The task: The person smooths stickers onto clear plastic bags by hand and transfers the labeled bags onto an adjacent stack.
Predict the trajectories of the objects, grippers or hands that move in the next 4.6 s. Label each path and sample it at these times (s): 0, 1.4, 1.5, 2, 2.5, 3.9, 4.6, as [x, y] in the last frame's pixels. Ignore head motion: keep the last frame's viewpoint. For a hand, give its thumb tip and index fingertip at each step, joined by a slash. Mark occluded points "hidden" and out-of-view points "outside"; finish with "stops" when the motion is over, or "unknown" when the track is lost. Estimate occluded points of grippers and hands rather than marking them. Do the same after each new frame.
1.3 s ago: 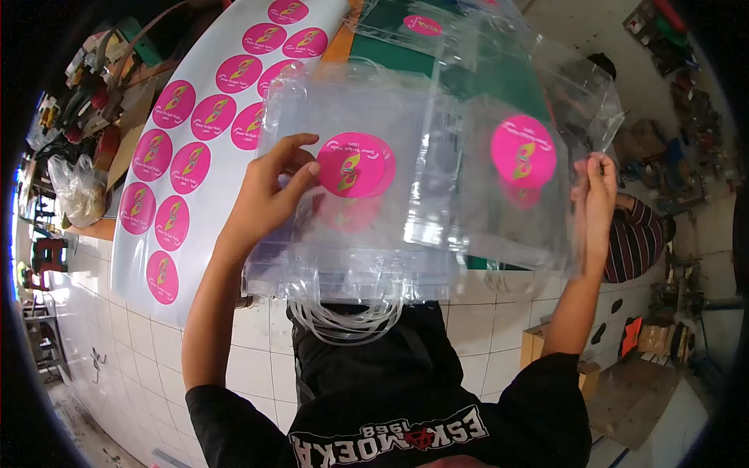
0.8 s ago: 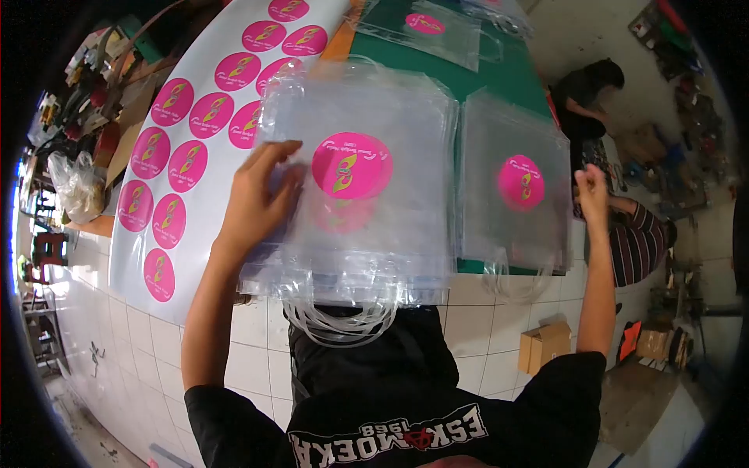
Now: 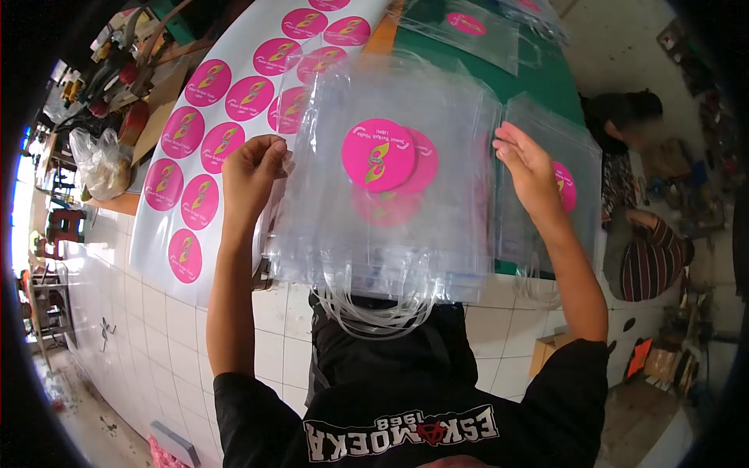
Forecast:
clear plastic bag with pink sticker: [379, 158] [410, 155] [409, 158] [403, 165] [399, 169] stops
left hand: [280, 143]/[283, 144] [336, 172]/[337, 137] [358, 184]/[351, 142] [371, 202]/[362, 143] [370, 201]/[362, 143] unknown
right hand: [499, 144]/[499, 125] [505, 151]/[499, 149] [502, 151]/[496, 150] [428, 155]/[424, 149] [393, 162]/[386, 161] [382, 158]/[381, 155] [380, 160]/[379, 158]

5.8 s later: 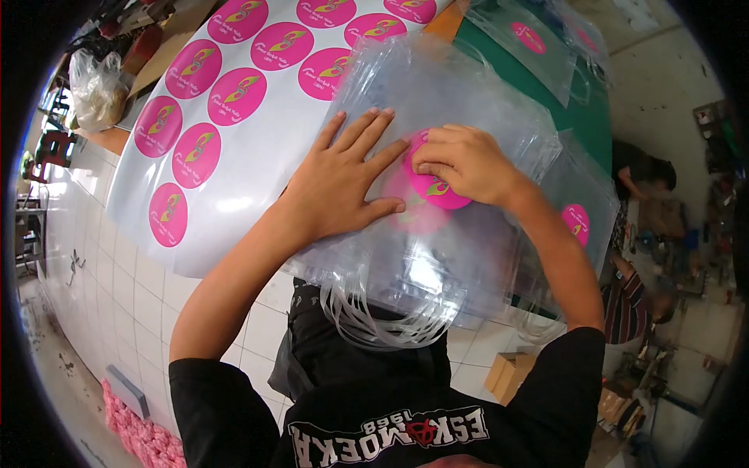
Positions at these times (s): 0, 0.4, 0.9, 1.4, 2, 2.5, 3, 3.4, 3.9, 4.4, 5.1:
clear plastic bag with pink sticker: [435, 175] [435, 175] [435, 175] [435, 175] [435, 175] [452, 174] [598, 216] [567, 225] [578, 233] stops
clear plastic bag with pink sticker: hidden hidden hidden hidden hidden hidden [443, 167] [443, 167] [431, 163] [437, 161] [481, 168]
right hand: [423, 169]/[421, 164] [420, 167]/[420, 163] [421, 167]/[420, 164] [422, 168]/[418, 164] [550, 177]/[561, 173] [535, 191]/[542, 180] [648, 242]/[643, 229] [612, 237]/[607, 229] [565, 207]/[564, 190] [520, 169]/[527, 162] [602, 197]/[594, 190]

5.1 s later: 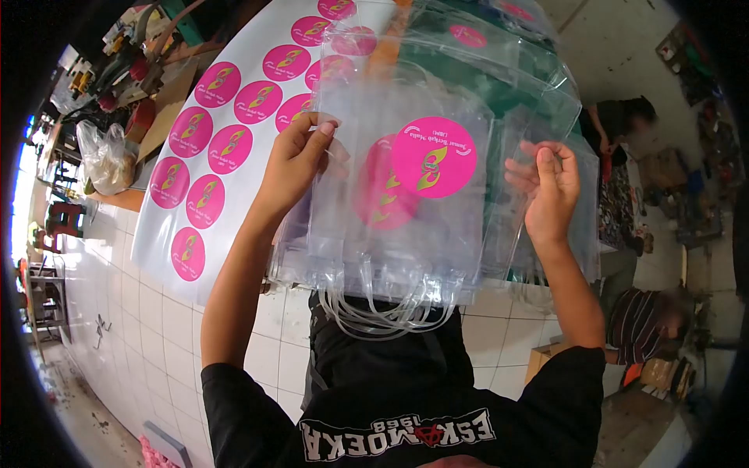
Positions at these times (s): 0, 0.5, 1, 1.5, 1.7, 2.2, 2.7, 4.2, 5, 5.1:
clear plastic bag with pink sticker: [434, 160] [425, 166] [421, 165] [423, 168] [413, 179] stops
left hand: [329, 124]/[339, 126] [322, 124]/[330, 135] [319, 126]/[328, 134] [329, 129]/[335, 137] [339, 140]/[334, 136] [370, 170]/[346, 129] [366, 173]/[349, 140] stops
right hand: [547, 147]/[540, 146] [537, 142]/[531, 142] [527, 143]/[523, 142] [519, 143]/[517, 142] [510, 143]/[520, 122] [414, 170]/[413, 168] [406, 167]/[407, 166] [409, 173]/[406, 169] stops

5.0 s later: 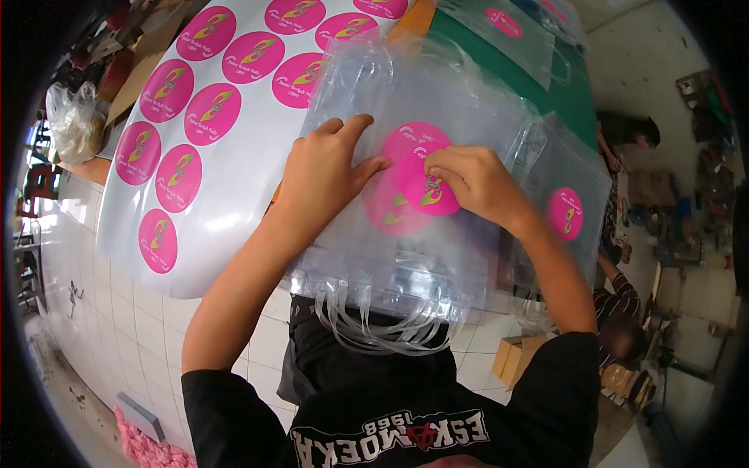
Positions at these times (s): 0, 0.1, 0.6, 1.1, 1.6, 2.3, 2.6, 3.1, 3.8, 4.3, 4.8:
clear plastic bag with pink sticker: [434, 181] [434, 181] [434, 181] [446, 168] [589, 199] [575, 218] stops
clear plastic bag with pink sticker: [412, 152] [412, 152] [412, 152] [412, 152] [412, 152] [412, 152] [414, 159] [447, 161] [460, 157] [455, 156] [431, 166]
left hand: [385, 164]/[365, 123] [385, 164]/[365, 122] [385, 166]/[376, 119] [376, 171]/[354, 108] [378, 135]/[364, 81] [336, 137]/[302, 112] [338, 137]/[302, 117] [354, 143]/[314, 85] [370, 118]/[347, 91] [381, 133]/[351, 97] [382, 169]/[350, 87]
right hand: [435, 171]/[429, 161] [435, 173]/[429, 166] [504, 150]/[514, 128] [544, 176]/[550, 160] [637, 211]/[630, 208] [539, 179]/[536, 177] [493, 179]/[509, 187] [527, 174]/[526, 169] [570, 189]/[556, 185] [561, 185]/[549, 178] [489, 181]/[487, 180]

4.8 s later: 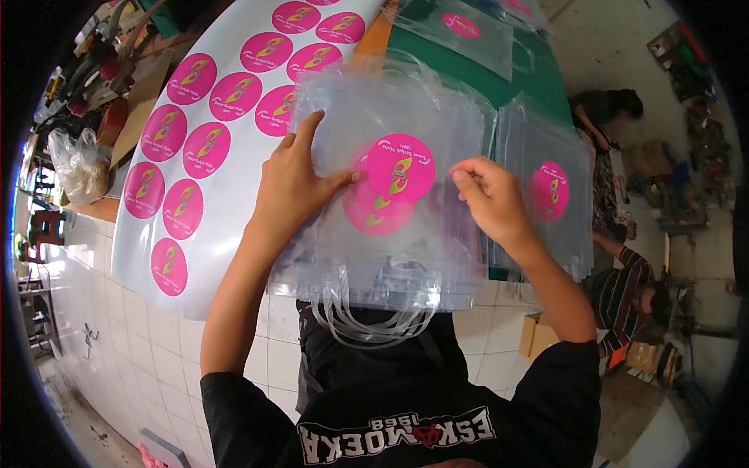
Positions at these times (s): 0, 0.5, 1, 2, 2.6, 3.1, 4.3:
clear plastic bag with pink sticker: [400, 168] [398, 171] [398, 171] [398, 171] [414, 157] [416, 163] [408, 178]
left hand: [356, 177]/[317, 111] [355, 182]/[322, 127] [353, 182]/[322, 129] [355, 185]/[326, 123] [353, 178]/[306, 97] [357, 180]/[312, 102] [356, 184]/[336, 131]
right hand: [455, 173]/[454, 173] [428, 178]/[430, 179] [439, 171]/[438, 175] [436, 166]/[436, 168] [527, 149]/[544, 126] [540, 162]/[564, 134] [393, 190]/[395, 191]

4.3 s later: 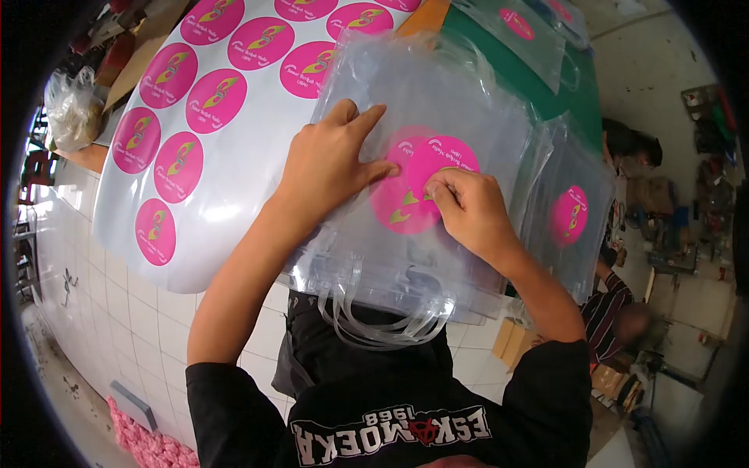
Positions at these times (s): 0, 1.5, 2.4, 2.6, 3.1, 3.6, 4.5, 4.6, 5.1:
clear plastic bag with pink sticker: [442, 173] [442, 173] [442, 173] [442, 173] [442, 173] [442, 173] [442, 173] [442, 173] [461, 169]
left hand: [390, 172]/[379, 107] [393, 172]/[379, 106] [393, 171]/[380, 107] [393, 172]/[380, 106] [392, 172]/[380, 106] [392, 172]/[379, 107] [394, 170]/[379, 106] [394, 172]/[380, 107] [397, 174]/[382, 84]
right hand: [429, 187]/[430, 188] [426, 191]/[422, 191] [427, 187]/[422, 188] [426, 190]/[422, 189] [423, 189]/[419, 189] [425, 183]/[421, 181] [427, 194]/[424, 191] [430, 185]/[428, 182] [537, 191]/[524, 182]

